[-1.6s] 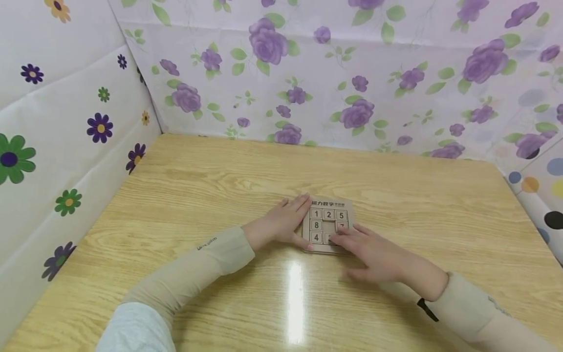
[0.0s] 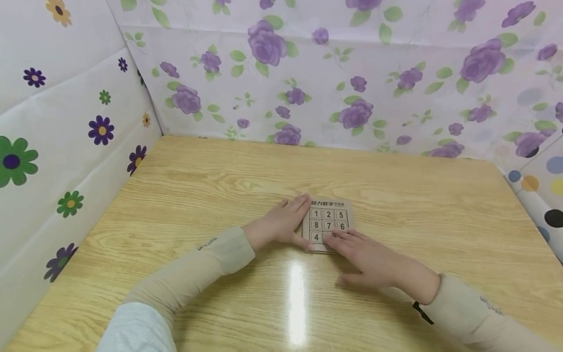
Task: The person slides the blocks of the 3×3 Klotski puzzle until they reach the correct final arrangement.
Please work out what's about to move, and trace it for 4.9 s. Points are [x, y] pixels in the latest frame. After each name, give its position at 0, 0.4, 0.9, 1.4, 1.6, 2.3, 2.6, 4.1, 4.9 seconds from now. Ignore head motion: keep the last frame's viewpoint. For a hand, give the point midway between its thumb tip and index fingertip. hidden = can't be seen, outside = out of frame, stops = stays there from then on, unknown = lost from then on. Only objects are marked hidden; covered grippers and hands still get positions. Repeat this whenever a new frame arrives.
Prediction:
wooden tile number 3: [329, 238] [342, 239] hidden hidden hidden hidden hidden [343, 238] [342, 226]
wooden tile number 4: [316, 237] [316, 237] [317, 238] [321, 238] [323, 238] [329, 238] stops
wooden tile number 7: [329, 225] [329, 225] [329, 225] [329, 225] [329, 225] [327, 226] [316, 225] stops
wooden tile number 8: [317, 225] [317, 225] [317, 225] [317, 225] [316, 227] [316, 237] stops
right hand: [327, 254] [336, 253] [318, 252] [321, 245] [315, 244] [325, 242] [315, 243] [339, 250] [329, 253]

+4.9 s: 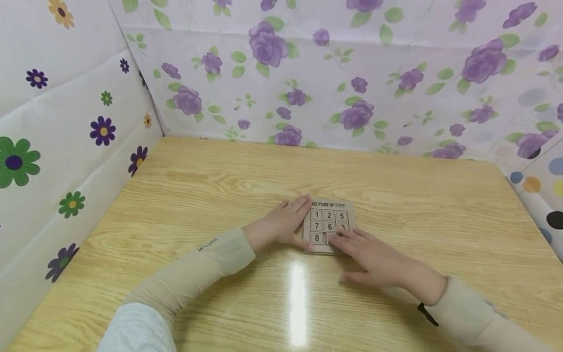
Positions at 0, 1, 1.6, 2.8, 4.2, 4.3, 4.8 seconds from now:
wooden tile number 4: [333, 239] hidden hidden hidden [343, 231] stops
wooden tile number 6: [330, 227] [330, 227] hidden [315, 226] stops
wooden tile number 7: [317, 226] [317, 226] [316, 231] [317, 237] stops
wooden tile number 8: [317, 238] [328, 239] hidden hidden [331, 238] stops
right hand: [330, 254] [324, 254] [318, 242] [317, 243] [339, 247] [339, 244] [328, 253]

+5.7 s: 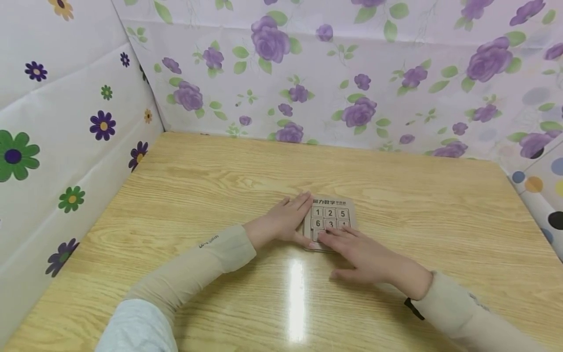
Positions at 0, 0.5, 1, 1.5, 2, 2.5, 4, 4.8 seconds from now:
wooden tile number 6: [318, 223] [318, 223] [317, 230] [318, 236] stops
wooden tile number 7: [319, 236] [331, 237] stops
right hand: [321, 252] [329, 248] [317, 244] [319, 253] [334, 241] [339, 237] [335, 241] [338, 235]

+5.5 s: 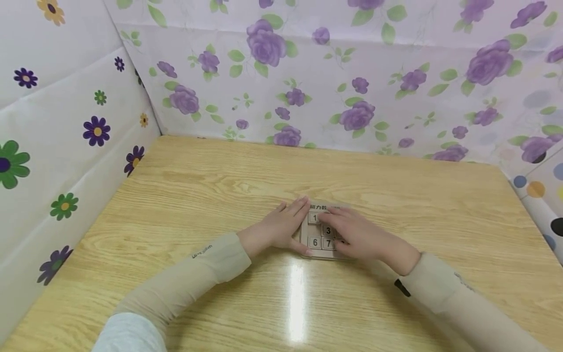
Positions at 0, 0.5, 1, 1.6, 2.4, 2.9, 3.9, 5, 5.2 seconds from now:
wooden tile number 1: [315, 218] [315, 231] stops
wooden tile number 2: [327, 218] [327, 218] [322, 219] [315, 218] stops
wooden tile number 3: [328, 231] [328, 231] [328, 231] [327, 230] [331, 219] stops
wooden tile number 4: [341, 231] [341, 231] [341, 231] [341, 231] [341, 231] [327, 230] stops
wooden tile number 5: [340, 219] [340, 219] [340, 219] [340, 219] [340, 219] [340, 219] [342, 231] stops
right hand: [322, 227] [325, 242] [327, 230] [333, 242] [342, 235] [335, 240] [343, 238] [327, 228] [319, 229]

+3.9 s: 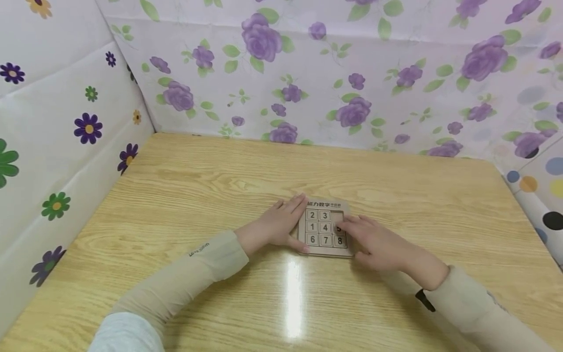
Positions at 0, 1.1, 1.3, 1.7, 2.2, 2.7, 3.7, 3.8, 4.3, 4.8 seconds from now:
wooden tile number 1: [312, 227] [312, 227] [312, 227] [312, 227] [312, 227] [312, 215] stops
wooden tile number 2: [312, 215] [312, 215] [312, 215] [324, 215] stops
wooden tile number 4: [325, 228] [325, 228] [325, 228] [325, 228] hidden hidden [312, 227] stops
wooden tile number 5: [339, 228] [338, 230] [338, 230] [338, 230] hidden hidden hidden hidden [330, 227] [325, 226]
right hand: [340, 235] [324, 225] [316, 226] [326, 225] [320, 241] [318, 229] [323, 240] [330, 239] [337, 239] [339, 242]

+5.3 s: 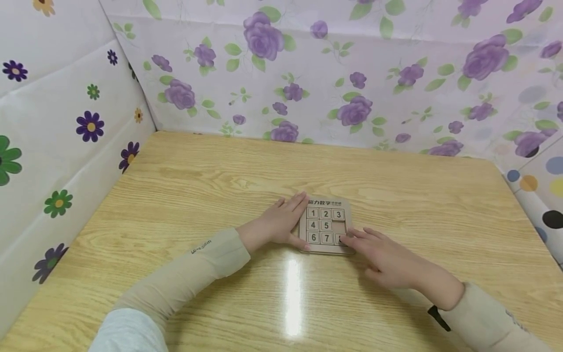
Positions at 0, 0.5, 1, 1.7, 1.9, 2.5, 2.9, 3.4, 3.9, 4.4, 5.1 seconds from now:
wooden tile number 4: [313, 225] [313, 225] [313, 225] [313, 225] [313, 225] [313, 225] [313, 226] [313, 237] stops
wooden tile number 5: [326, 225] [326, 225] [326, 225] [326, 225] [326, 225] [326, 225] [326, 225] [326, 225] [320, 225] [313, 225] [313, 225]
wooden tile number 6: [313, 237] [313, 237] [313, 237] [313, 237] [313, 238] [325, 238] [326, 239] [326, 239] [326, 239] [326, 239] [327, 229]
wooden tile number 7: [326, 238] [326, 238] [327, 238] [338, 238] hidden hidden hidden hidden hidden hidden hidden
wooden tile number 8: [340, 239] [339, 228] stops
right hand: [348, 249] [345, 239] [334, 249] [337, 246] [322, 248] [332, 248] [320, 237] [322, 250] [326, 240] [322, 242] [330, 244]

